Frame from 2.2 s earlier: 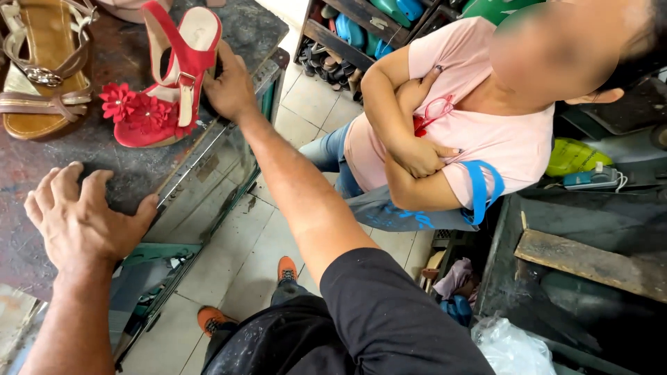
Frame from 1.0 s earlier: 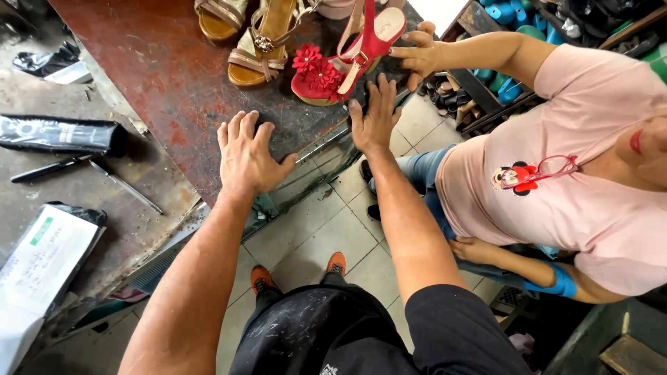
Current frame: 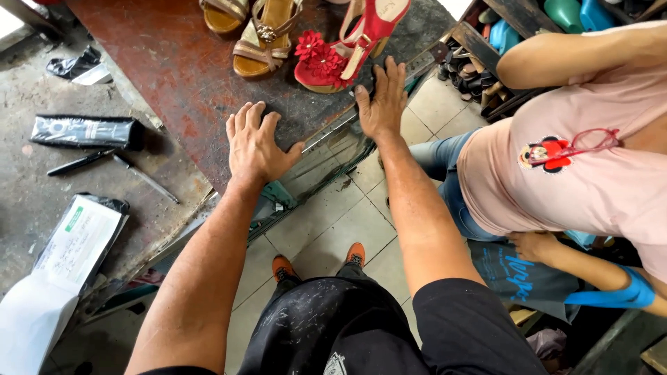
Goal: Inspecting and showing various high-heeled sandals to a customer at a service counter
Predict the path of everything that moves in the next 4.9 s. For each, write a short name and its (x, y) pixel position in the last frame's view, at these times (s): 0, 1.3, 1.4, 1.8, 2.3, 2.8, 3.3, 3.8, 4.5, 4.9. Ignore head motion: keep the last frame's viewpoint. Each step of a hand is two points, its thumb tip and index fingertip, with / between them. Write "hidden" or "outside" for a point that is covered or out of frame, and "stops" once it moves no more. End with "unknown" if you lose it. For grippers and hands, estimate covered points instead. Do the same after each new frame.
right hand: (358, 88)/(373, 66) (422, 34)/(431, 12) (419, 40)/(423, 19) (393, 69)/(398, 46) (395, 105)/(421, 73) (357, 225)/(359, 209) (323, 213)/(322, 196) (452, 142)/(411, 102) (389, 167)/(379, 158) (388, 96)/(410, 81)

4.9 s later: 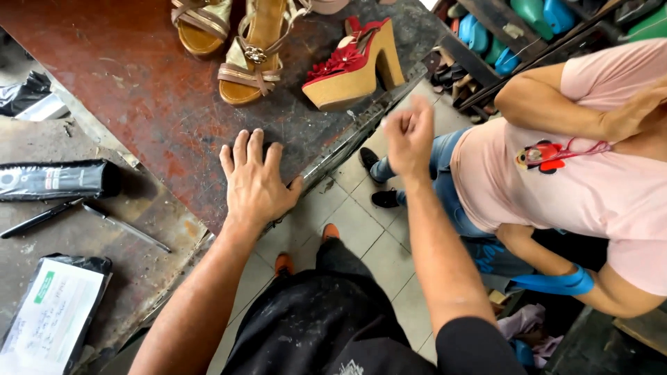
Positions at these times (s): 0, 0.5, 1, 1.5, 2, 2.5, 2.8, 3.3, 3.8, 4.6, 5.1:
left hand: (297, 181)/(277, 148) (353, 125)/(317, 74) (355, 108)/(328, 73) (350, 112)/(325, 70) (352, 111)/(326, 68) (351, 113)/(325, 68) (347, 117)/(325, 75) (348, 116)/(324, 80) (355, 113)/(326, 81) (350, 117)/(324, 80) (354, 119)/(326, 80)
right hand: (391, 121)/(412, 105) (411, 80)/(405, 64) (404, 60)/(394, 35) (366, 128)/(355, 96) (398, 74)/(398, 52) (389, 125)/(407, 84) (361, 199)/(362, 170) (429, 203)/(392, 159) (372, 99)/(401, 53) (372, 93)/(384, 37) (386, 88)/(393, 56)

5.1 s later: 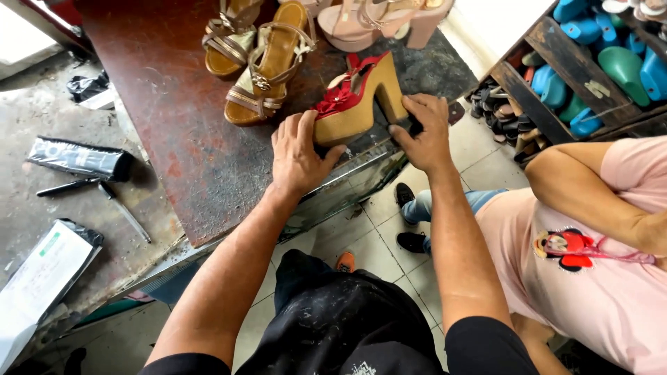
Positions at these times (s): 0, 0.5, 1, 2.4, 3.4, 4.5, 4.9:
right hand: (391, 128)/(404, 97) (392, 128)/(413, 91) (375, 138)/(396, 96) (375, 143)/(402, 103) (376, 142)/(403, 103) (369, 116)/(375, 83) (385, 133)/(401, 100)

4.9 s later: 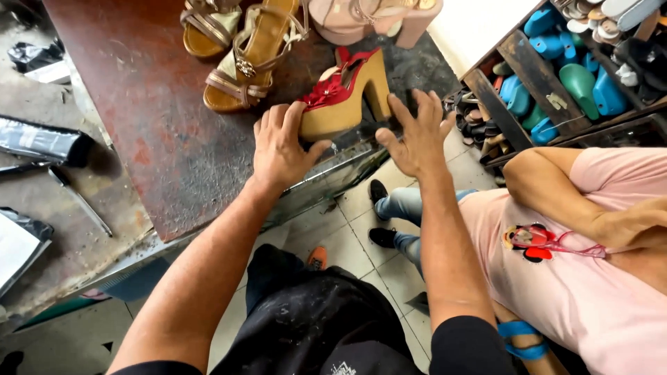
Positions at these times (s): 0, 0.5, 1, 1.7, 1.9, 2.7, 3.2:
red platform high-heeled sandal with flowers: (343, 96) (343, 101) (342, 95) (331, 103) (329, 104) (315, 110) (321, 114)
left hand: (328, 150)/(304, 107) (328, 150)/(304, 106) (328, 149)/(303, 106) (317, 148)/(287, 103) (309, 147)/(282, 108) (305, 147)/(286, 116) (303, 148)/(285, 117)
right hand: (374, 132)/(389, 100) (369, 134)/(395, 107) (325, 165)/(338, 126) (322, 180)/(343, 150) (322, 180)/(342, 150) (369, 120)/(376, 102) (357, 126)/(366, 109)

